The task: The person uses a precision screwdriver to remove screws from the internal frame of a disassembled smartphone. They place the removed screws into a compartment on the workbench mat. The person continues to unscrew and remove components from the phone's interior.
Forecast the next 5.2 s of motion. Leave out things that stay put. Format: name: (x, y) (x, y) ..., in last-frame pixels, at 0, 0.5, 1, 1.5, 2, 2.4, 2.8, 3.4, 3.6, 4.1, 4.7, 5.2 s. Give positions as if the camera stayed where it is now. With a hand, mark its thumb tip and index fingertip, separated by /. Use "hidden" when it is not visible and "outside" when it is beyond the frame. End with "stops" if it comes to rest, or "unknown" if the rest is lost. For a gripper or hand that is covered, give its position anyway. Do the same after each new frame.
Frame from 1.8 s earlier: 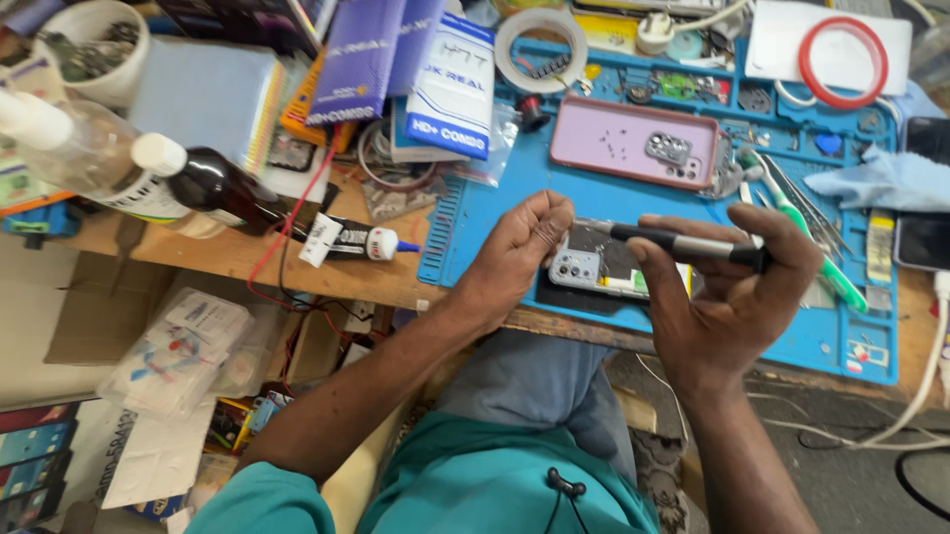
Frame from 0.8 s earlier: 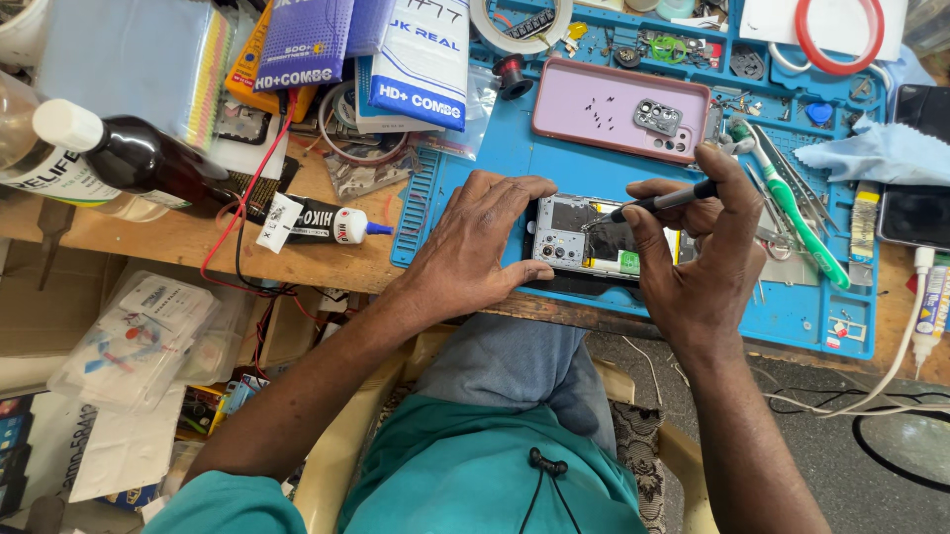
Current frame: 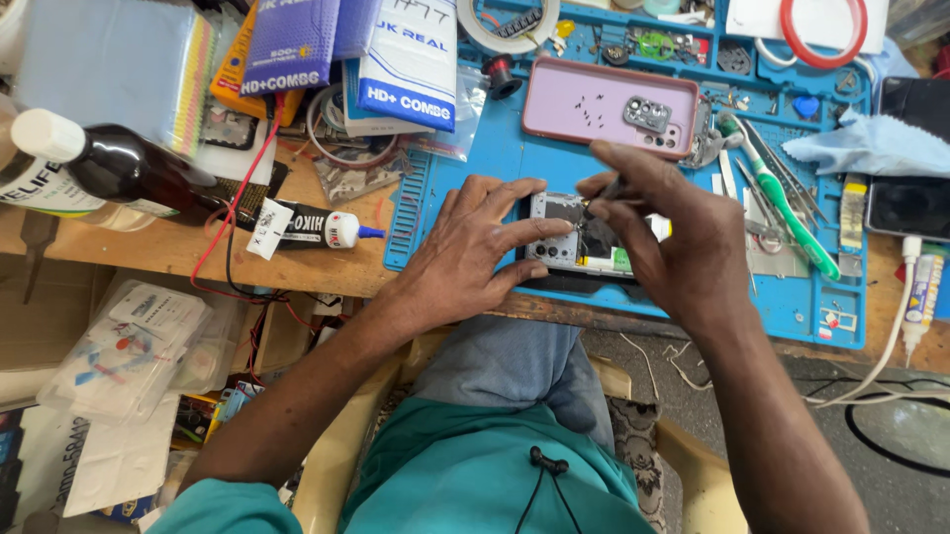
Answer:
black and silver precision screwdriver: (609, 193) (619, 190) (616, 192) (614, 195) (622, 201) outside outside (935, 354) (933, 344) (677, 199) (632, 176) (630, 178)
left hand: (541, 275)/(566, 222) (543, 269)/(568, 227) (534, 275)/(538, 185) (535, 272)/(534, 185) (531, 271)/(534, 184) (521, 272)/(527, 184) (509, 284)/(515, 182) (514, 285)/(519, 180) (521, 280)/(526, 184) (534, 272)/(533, 178) stops
right hand: (588, 204)/(606, 146) (593, 206)/(605, 158) (596, 204)/(630, 139) (590, 215)/(622, 140) (610, 216)/(654, 136) (915, 241)/outside (939, 357)/outside (912, 340)/outside (910, 330)/outside (667, 197)/(768, 160) (606, 177)/(687, 138) (609, 177)/(691, 139)

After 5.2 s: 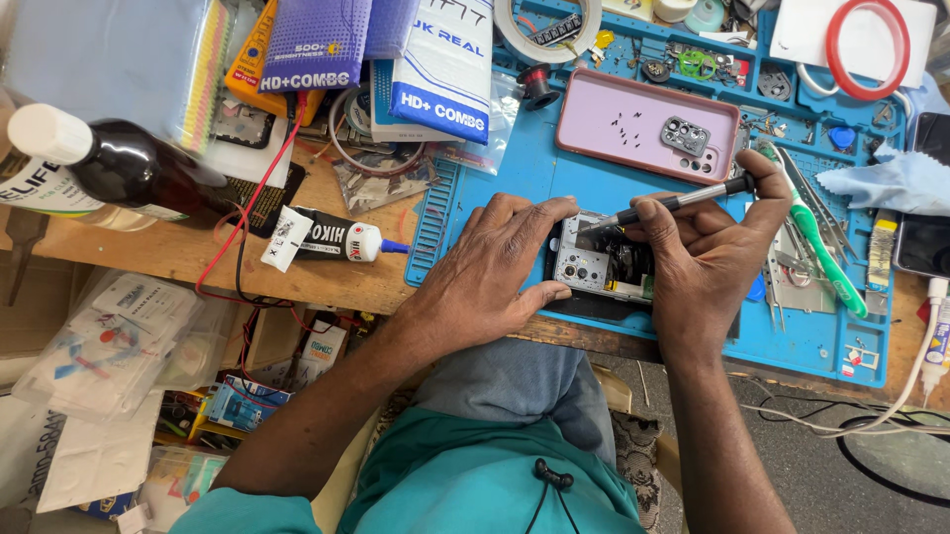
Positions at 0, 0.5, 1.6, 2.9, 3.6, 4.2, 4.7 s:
black and silver precision screwdriver: (667, 205) (664, 202) (666, 210) (647, 195) (674, 202) (719, 205) (744, 207)
left hand: (564, 297)/(569, 202) (562, 296)/(564, 223) (562, 297)/(565, 204) (563, 296)/(563, 195) (564, 298)/(565, 203) (553, 239)/(561, 231) (541, 224)/(550, 213)
right hand: (646, 201)/(735, 169) (644, 198)/(729, 165) (632, 215)/(726, 179) (617, 206)/(694, 159) (645, 210)/(745, 155) (700, 208)/(821, 170) (721, 215)/(848, 183)

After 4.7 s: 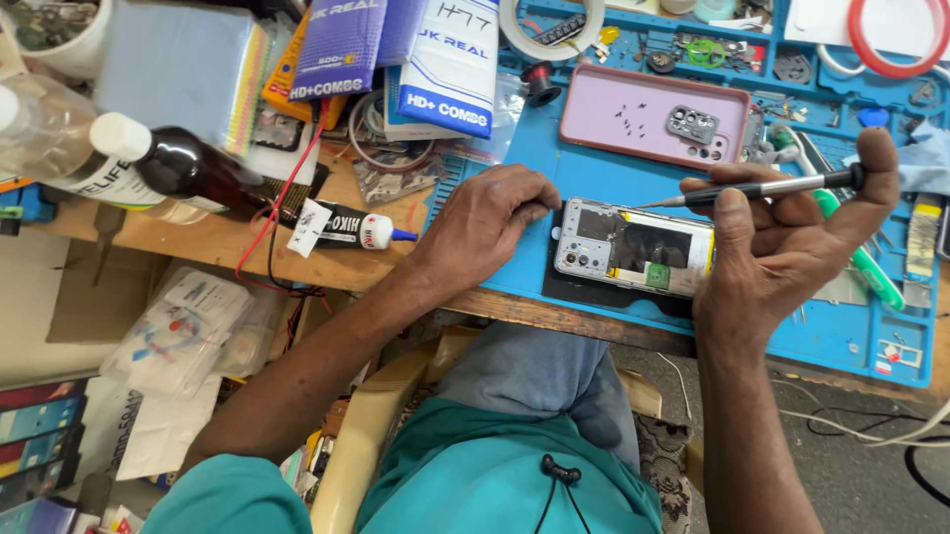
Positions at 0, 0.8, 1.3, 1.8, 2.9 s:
black and silver precision screwdriver: (750, 190) (759, 202) (694, 202) (688, 203) (646, 203)
left hand: (542, 212)/(550, 202) (580, 212)/(573, 209) (567, 192)/(559, 181) (571, 198)/(562, 189) (567, 289)/(571, 191)
right hand: (725, 199)/(860, 160) (726, 198)/(879, 170) (658, 206)/(801, 174) (658, 208)/(793, 163) (614, 210)/(693, 162)

